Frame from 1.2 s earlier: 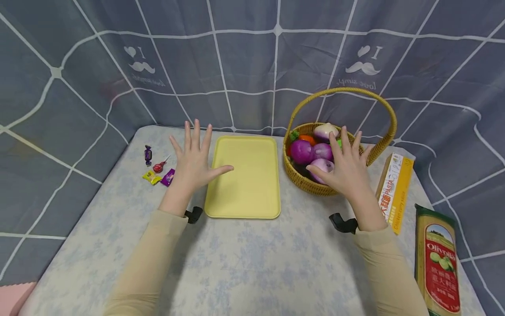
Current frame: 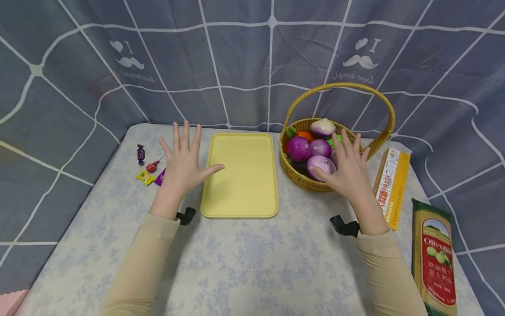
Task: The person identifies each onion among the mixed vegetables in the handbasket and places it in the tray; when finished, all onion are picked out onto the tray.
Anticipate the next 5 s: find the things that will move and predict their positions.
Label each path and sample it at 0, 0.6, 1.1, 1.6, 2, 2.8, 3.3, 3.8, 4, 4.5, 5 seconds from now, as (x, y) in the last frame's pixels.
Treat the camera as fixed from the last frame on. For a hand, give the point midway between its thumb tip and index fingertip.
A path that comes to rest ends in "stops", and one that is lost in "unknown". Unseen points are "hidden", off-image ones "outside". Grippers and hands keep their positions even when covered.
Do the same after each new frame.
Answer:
light purple peeled onion: (335, 156) (335, 156) (335, 156) (335, 156) (349, 159) (349, 159) (350, 151) (296, 149) (268, 152) (239, 153) (234, 152)
left hand: (208, 146) (205, 148) (200, 155) (196, 164) (199, 170) (203, 180) (202, 182) stops
right hand: (321, 150) (336, 151) (346, 154) (347, 155) (348, 156) (349, 158) (349, 150) (296, 149) (269, 152) (238, 152) (232, 151)

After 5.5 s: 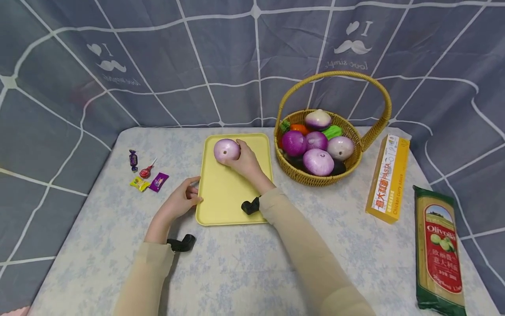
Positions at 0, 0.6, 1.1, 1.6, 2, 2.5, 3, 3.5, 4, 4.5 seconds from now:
lilac peeled onion: (318, 162) (318, 162) (318, 162) (318, 162) (318, 162) (317, 162) (317, 161) (315, 153) (277, 154) (250, 157)
right hand: (228, 149) (250, 152) (298, 151) (327, 150) (322, 155) (316, 157) (317, 158) (314, 152) (276, 153) (246, 157)

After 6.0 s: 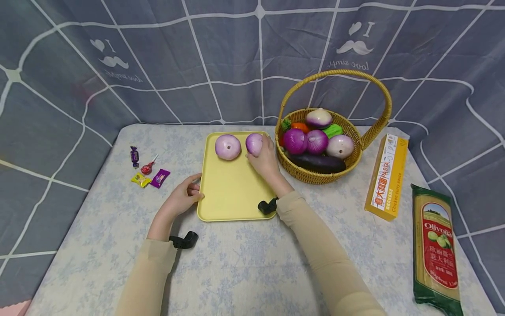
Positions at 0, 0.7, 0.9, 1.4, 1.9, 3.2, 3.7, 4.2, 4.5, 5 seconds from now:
dark purple onion: (294, 141) (294, 141) (294, 141) (294, 141) (292, 142) (285, 138) (241, 154) (225, 167) stops
right hand: (253, 144) (265, 136) (280, 133) (297, 132) (294, 135) (283, 136) (237, 153) (220, 166) stops

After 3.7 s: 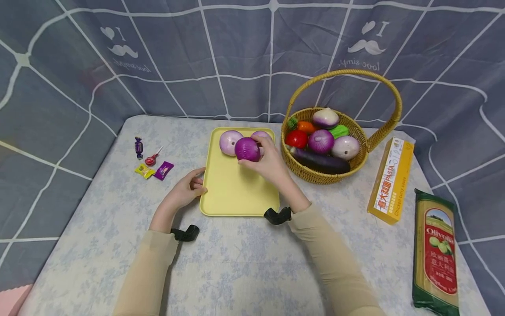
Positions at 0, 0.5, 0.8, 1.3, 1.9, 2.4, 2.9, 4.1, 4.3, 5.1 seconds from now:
dark purple onion: (248, 150) (230, 163) stops
right hand: (243, 149) (225, 161) (225, 162) (225, 162) (254, 146) (306, 138) (324, 136) (320, 136) stops

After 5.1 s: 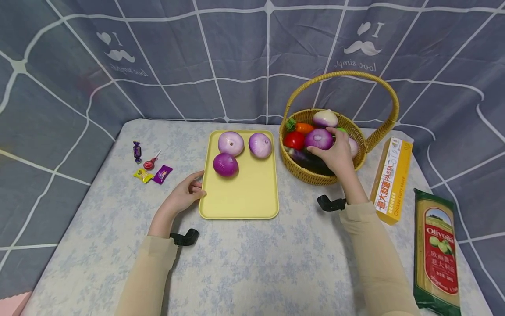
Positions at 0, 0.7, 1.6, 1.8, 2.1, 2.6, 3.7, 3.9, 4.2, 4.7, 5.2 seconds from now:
medium purple onion: (319, 140) (287, 148) (252, 165) stops
pale whitish purple onion: (353, 147) (353, 147) (353, 147) (353, 147) (353, 147) (353, 147) (353, 147) (353, 147) (353, 147) (343, 150) (340, 149)
right hand: (316, 138) (285, 145) (248, 162) (248, 163) (248, 163) (251, 164) (309, 141) (326, 138) (341, 137) (341, 136) (339, 142)

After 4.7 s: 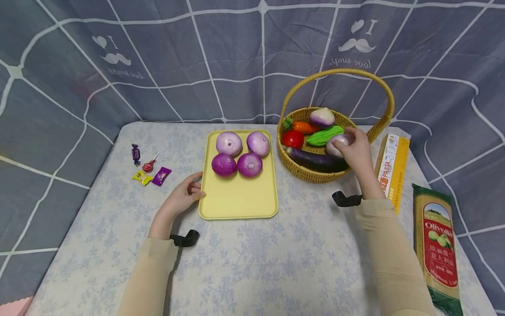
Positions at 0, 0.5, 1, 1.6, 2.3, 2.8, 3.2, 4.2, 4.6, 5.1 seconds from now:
pale whitish purple onion: (339, 147) (336, 146) (332, 146) (333, 142) (288, 156) (245, 184) (232, 191) (227, 191) stops
right hand: (338, 133) (336, 139) (333, 144) (332, 140) (288, 152) (245, 179) (231, 188) (225, 187) stops

